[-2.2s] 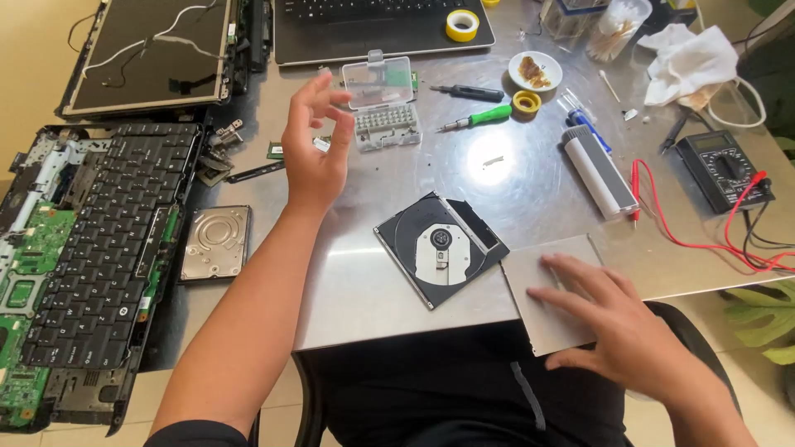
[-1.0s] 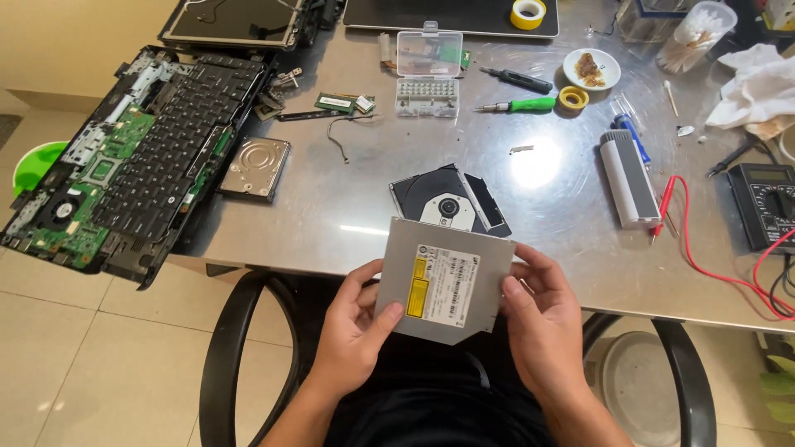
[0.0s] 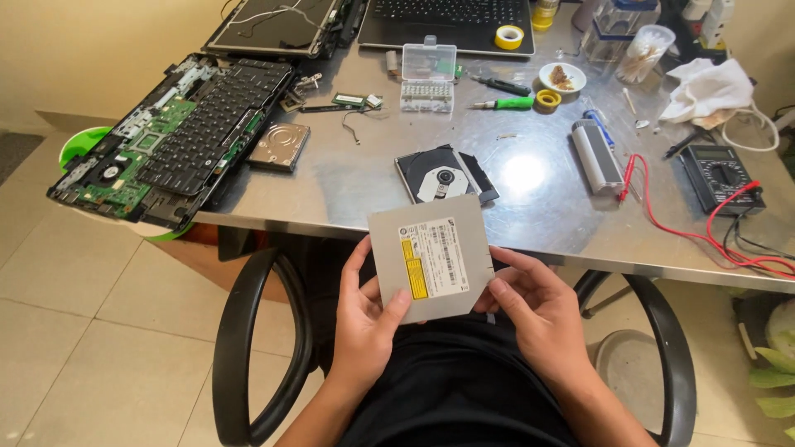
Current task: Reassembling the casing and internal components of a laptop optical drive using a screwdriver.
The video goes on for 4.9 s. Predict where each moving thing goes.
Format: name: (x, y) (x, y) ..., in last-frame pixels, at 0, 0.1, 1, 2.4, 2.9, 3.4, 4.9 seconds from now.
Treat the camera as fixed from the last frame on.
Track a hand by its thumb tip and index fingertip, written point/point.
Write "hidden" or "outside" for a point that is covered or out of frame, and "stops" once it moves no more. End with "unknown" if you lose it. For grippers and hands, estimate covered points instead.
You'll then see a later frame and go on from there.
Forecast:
silver optical drive cover with label: (431, 257) (436, 265) (449, 191) (439, 258) (427, 274) (430, 266) (430, 266)
black optical drive body: (443, 178) (443, 178) hidden (404, 235) (416, 252) (419, 249) (419, 245)
left hand: (408, 292)/(369, 242) (423, 302)/(361, 239) (437, 240)/(394, 229) (410, 252)/(458, 237) (346, 304)/(404, 218) (361, 281)/(436, 242) (361, 271)/(422, 223)
right hand: (493, 284)/(489, 250) (503, 278)/(501, 248) (496, 193)/(497, 162) (473, 236)/(485, 198) (415, 345)/(443, 233) (411, 330)/(437, 224) (413, 333)/(438, 227)

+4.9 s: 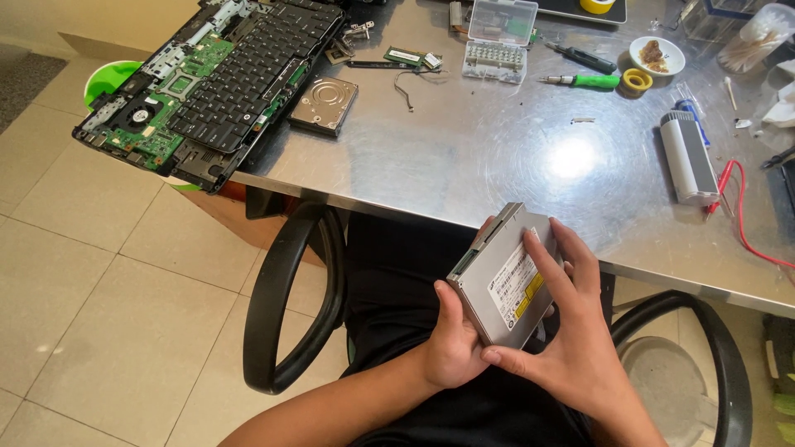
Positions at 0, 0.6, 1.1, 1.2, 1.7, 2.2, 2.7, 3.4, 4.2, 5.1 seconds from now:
silver optical drive cover with label: (512, 281) (525, 326) (537, 336) (534, 332) (514, 277) (520, 268) (549, 271) (548, 279) (514, 225) (575, 161)
black optical drive body: (487, 246) (487, 305) (502, 332) (497, 326) (520, 321) (540, 317) (560, 313) (560, 327) hidden hidden
left hand: (434, 279)/(501, 225) (484, 341)/(507, 270) (521, 359)/(545, 294) (513, 354)/(536, 290) (459, 247)/(523, 236) (464, 234)/(535, 235) (505, 252)/(558, 259) (497, 256)/(558, 276) (468, 207)/(461, 155) (573, 127)/(519, 102)
right hand: (484, 354)/(525, 234) (608, 300)/(611, 280) (610, 308)/(609, 288) (607, 308)/(610, 287) (594, 291)/(586, 252) (578, 313)/(579, 257) (614, 318)/(602, 259) (603, 347)/(619, 266) (559, 290)/(613, 227) (598, 203)/(610, 177)

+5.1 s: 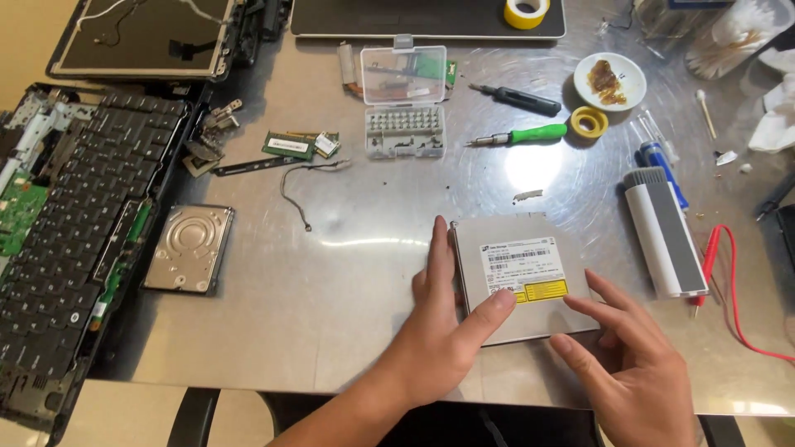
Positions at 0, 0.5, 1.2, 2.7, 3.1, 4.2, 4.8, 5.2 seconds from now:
silver optical drive cover with label: (522, 277) (484, 271) stops
green-handled screwdriver: (520, 135) (520, 135) (510, 144) (525, 162) (527, 167) (568, 142) (616, 141) (619, 140)
tiny screw: (447, 187) (447, 187) hidden (450, 177) (449, 172) (480, 154) (522, 177) (529, 172)
left hand: (503, 297)/(435, 223) (418, 198)/(448, 150) (442, 177)/(469, 139) (445, 175)/(426, 112) (445, 171)/(421, 112) (438, 179)/(441, 126) (469, 285)/(500, 225) (472, 319)/(517, 239)
right hand: (557, 342)/(567, 299) (531, 325)/(536, 284) (526, 167)/(524, 129) (538, 160)/(561, 138) (541, 157)/(561, 141) (585, 136)/(632, 104) (641, 117)/(685, 82) (646, 111)/(692, 80)

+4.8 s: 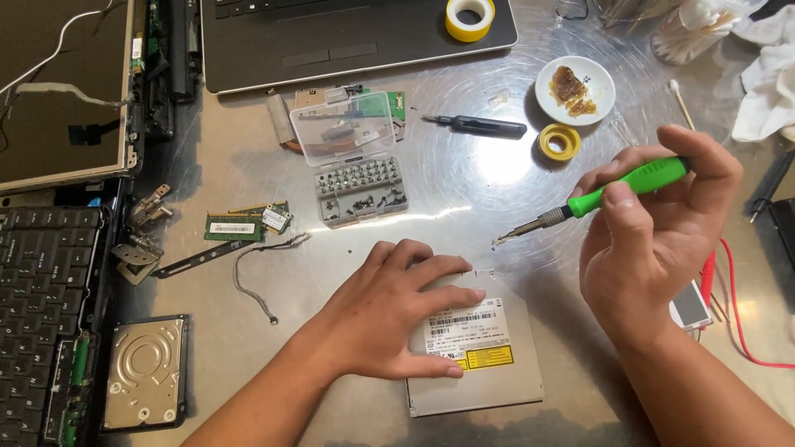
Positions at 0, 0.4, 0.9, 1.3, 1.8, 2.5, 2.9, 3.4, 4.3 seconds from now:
silver optical drive cover with label: (472, 344) (474, 343) (428, 312) (405, 306) (408, 315) (422, 327) stops
green-handled screwdriver: (594, 200) (597, 196) (611, 189) (588, 206) (585, 204) (493, 238) (486, 242) (483, 245) (436, 253)
tiny screw: (496, 241) (502, 234) (516, 226) (504, 256) (501, 252) (432, 259) (432, 261) (431, 262) (412, 271)
left hand: (458, 377)/(480, 296) (466, 427)/(501, 322) (476, 373)/(488, 272) (469, 346)/(467, 258) (474, 366)/(506, 342) (483, 356)/(494, 355) (484, 367)/(495, 352) (477, 371)/(497, 354) (485, 377)/(503, 367)
right hand: (619, 181)/(665, 142) (624, 173)/(673, 138) (639, 167)/(687, 129) (610, 177)/(649, 143) (610, 175)/(649, 142) (500, 233)/(533, 205) (490, 239)/(516, 208) (484, 241)/(505, 213) (466, 243)/(455, 239)

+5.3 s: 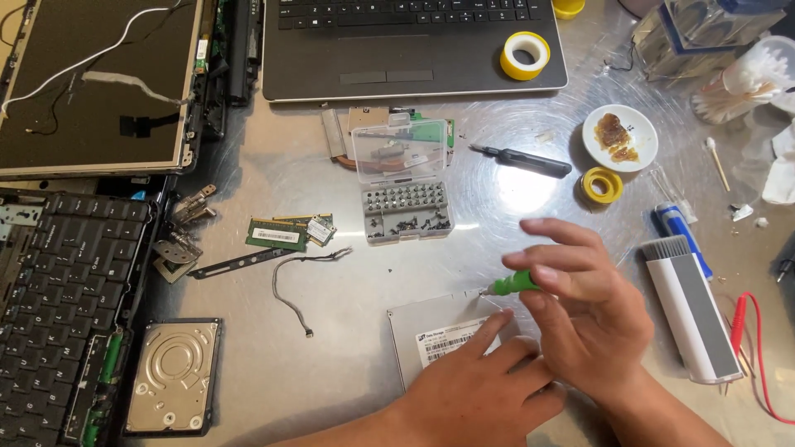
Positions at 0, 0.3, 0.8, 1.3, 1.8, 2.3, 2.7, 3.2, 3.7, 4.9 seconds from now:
silver optical drive cover with label: (452, 348) (453, 346) (452, 347) (452, 347) (452, 346) (453, 346) (455, 346) (454, 347) (470, 360) (470, 360)
green-handled screwdriver: (513, 283) (520, 274) (514, 280) (525, 281) (518, 284) (513, 279) (532, 280) (436, 278) (513, 244) (562, 250)
tiny screw: (390, 269) (390, 269) (390, 269) (390, 269) (390, 269) (390, 269) (390, 269) (384, 267) (436, 245) (467, 257)
left hand: (534, 400)/(541, 398) (537, 390)/(545, 396) (529, 404)/(547, 396) (523, 410)/(542, 395) (526, 408)/(543, 399) (528, 405)/(541, 396) (534, 399)/(537, 407) (520, 434)/(521, 435) (534, 423)/(542, 426) (461, 274)/(432, 241)
right hand: (534, 291)/(541, 278) (549, 280)/(553, 267) (543, 285)/(540, 277) (527, 295)/(568, 280) (525, 277)/(563, 285) (521, 280)/(540, 274) (544, 290)/(582, 272) (469, 296)/(495, 292) (556, 247)/(596, 242) (614, 252)/(673, 241)

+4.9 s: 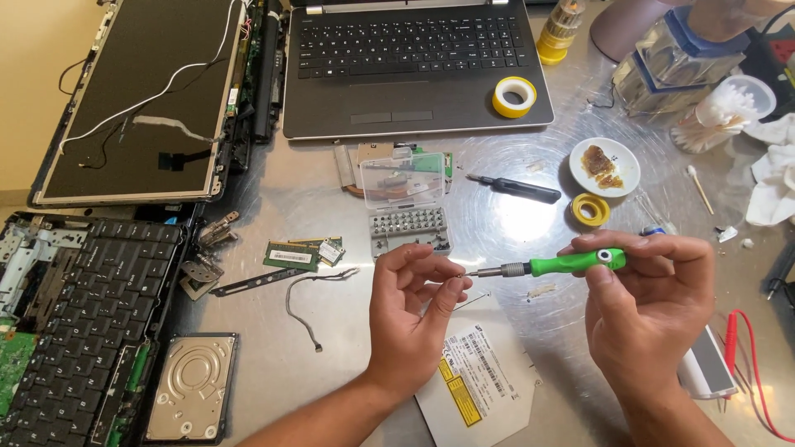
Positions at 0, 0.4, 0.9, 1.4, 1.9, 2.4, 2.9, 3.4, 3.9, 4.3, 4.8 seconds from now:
silver optical drive cover with label: (473, 379) (473, 379) (473, 379) (473, 379) (473, 379) (473, 379) (468, 367) stops
green-handled screwdriver: (549, 264) (547, 265) (541, 273) (539, 265) (533, 265) (544, 261) (590, 257) (537, 273) (533, 272) (516, 277) (516, 274)
tiny screw: (466, 274) (466, 275) (461, 273) (462, 274) (455, 273) (460, 271) (517, 276) (493, 289) stops
left hand: (457, 285)/(431, 256) (459, 282)/(429, 253) (454, 280)/(431, 255) (455, 280)/(431, 257) (451, 278)/(431, 256) (461, 287)/(428, 246) (550, 429)/(539, 350) (543, 421)/(533, 351) stops
right hand: (595, 266)/(644, 253) (594, 267)/(638, 253) (584, 277)/(635, 272) (583, 259)/(609, 251) (580, 266)/(605, 253) (597, 260)/(627, 245) (637, 239)/(668, 231) (557, 271)/(582, 256) (548, 273)/(573, 257) (531, 279)/(537, 272) (527, 274)/(538, 269)

